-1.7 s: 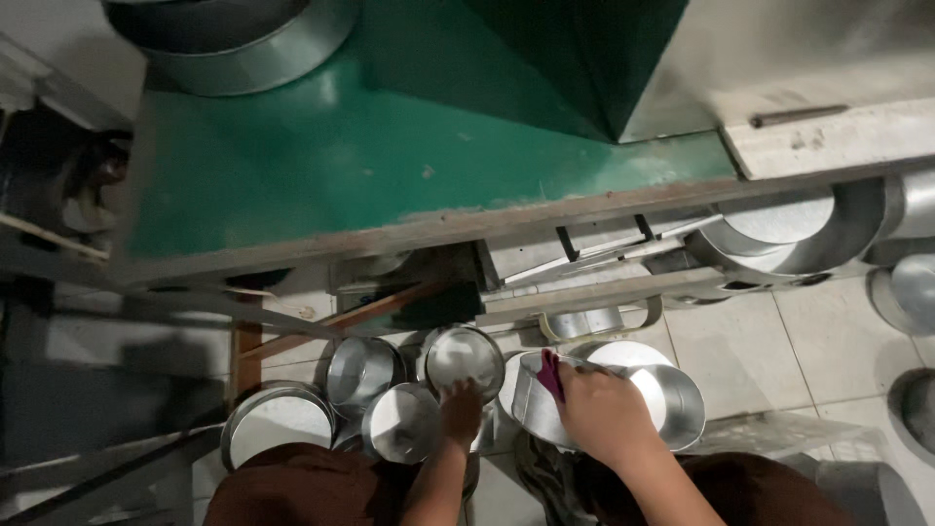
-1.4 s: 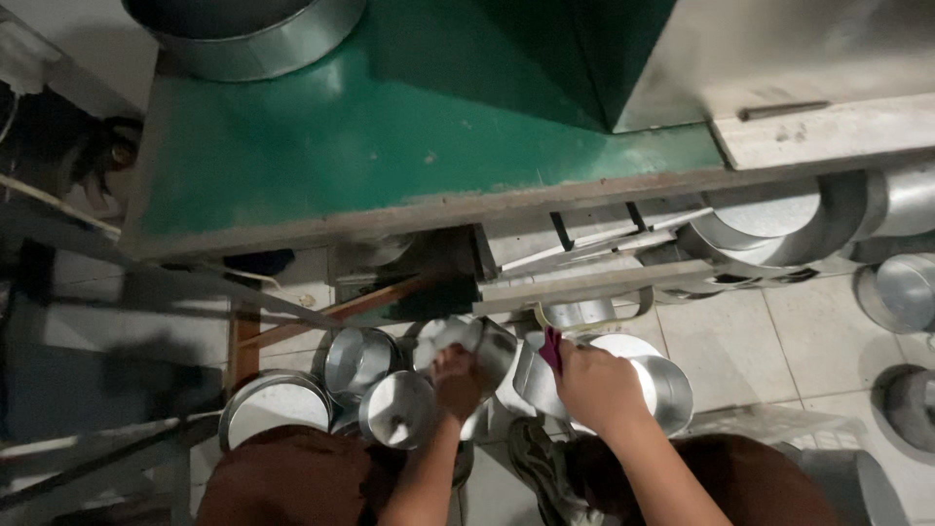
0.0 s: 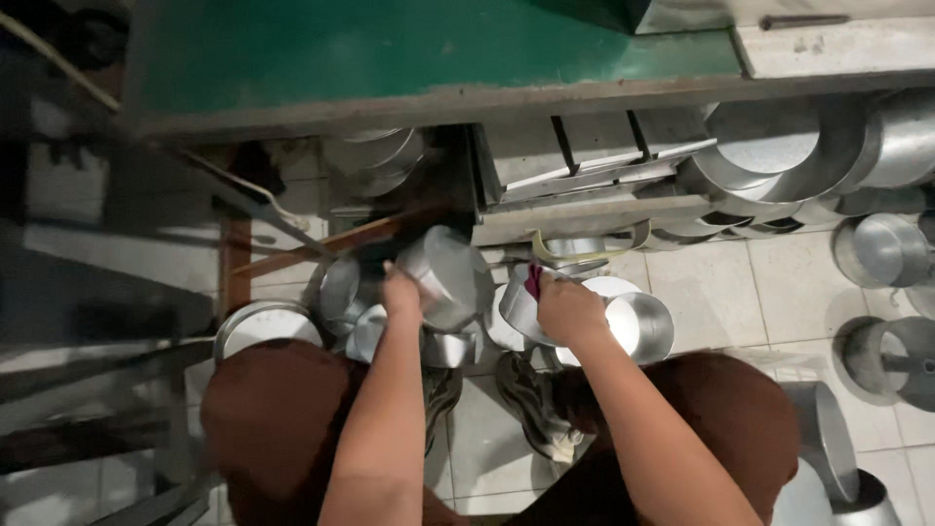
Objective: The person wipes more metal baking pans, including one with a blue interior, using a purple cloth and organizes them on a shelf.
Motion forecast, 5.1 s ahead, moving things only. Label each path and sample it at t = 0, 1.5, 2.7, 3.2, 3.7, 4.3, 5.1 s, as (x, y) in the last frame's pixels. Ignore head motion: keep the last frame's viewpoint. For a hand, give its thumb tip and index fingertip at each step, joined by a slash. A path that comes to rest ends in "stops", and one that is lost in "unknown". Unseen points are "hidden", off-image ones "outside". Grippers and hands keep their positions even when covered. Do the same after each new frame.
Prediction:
purple cloth: (535, 281) (503, 329) (502, 257) (504, 269) (513, 256) (499, 308) (516, 346)
deep round aluminum baking pan: (444, 278) (412, 250) (465, 280) (464, 271) (477, 269) (464, 264) (485, 297)
small aluminum baking pan: (532, 304) (488, 345) hidden hidden hidden hidden hidden
left hand: (393, 265)/(407, 281) (342, 232)/(367, 239) (410, 249)/(444, 250) (403, 251)/(443, 254) (421, 267)/(447, 305) (435, 283)/(436, 317) (395, 265)/(395, 307)
right hand: (552, 301)/(551, 296) (517, 337)/(510, 333) (500, 292)/(511, 226) (487, 294)/(497, 241) (520, 285)/(509, 233) (484, 342)/(455, 290) (537, 260)/(517, 274)

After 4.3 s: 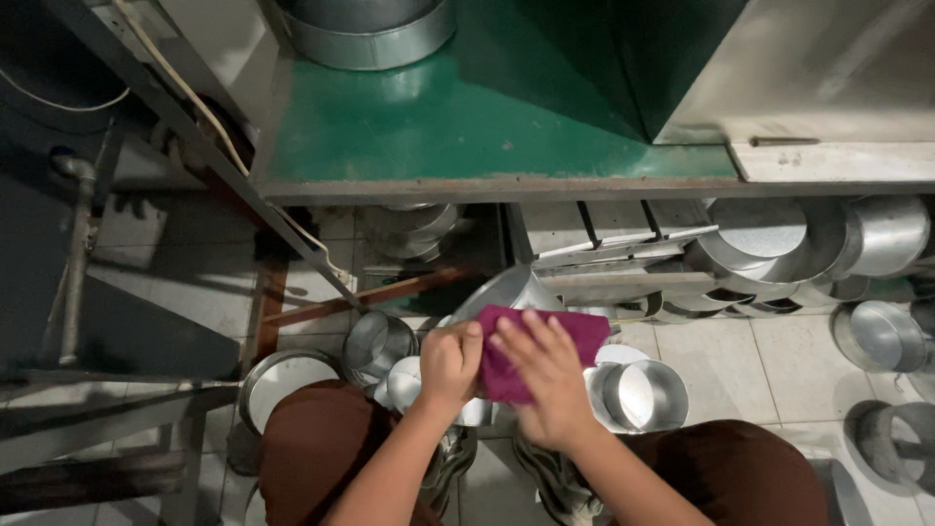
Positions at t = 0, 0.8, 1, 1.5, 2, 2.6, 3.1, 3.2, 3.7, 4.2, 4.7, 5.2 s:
purple cloth: (538, 348) (543, 391) (550, 392) (592, 304) (520, 345) (530, 335) (522, 347) (513, 362) (528, 358) (526, 347) (527, 317) (527, 315)
deep round aluminum baking pan: (504, 310) (517, 342) (528, 325) (527, 337) (504, 346) (495, 342) (495, 339) (497, 328) (490, 329) (493, 307) (501, 309) (500, 312)
left hand: (478, 324)/(475, 356) (442, 307)/(438, 346) (450, 292)/(468, 318) (486, 308)/(472, 329) (470, 300)/(443, 343) (463, 299)/(435, 341) (461, 296)/(437, 341) (450, 291)/(426, 336) (449, 291)/(427, 335) (417, 283)/(436, 300) (432, 292)/(455, 301) (426, 310)/(449, 301)
right hand: (523, 379)/(500, 330) (565, 312)/(544, 324) (576, 311)/(562, 313) (588, 311)/(598, 289) (511, 392)/(492, 346) (541, 368)/(524, 330) (517, 388)/(498, 344) (515, 394)/(497, 359) (542, 380)/(520, 343) (493, 401)/(486, 358) (531, 336)/(526, 307) (524, 353)/(504, 344)

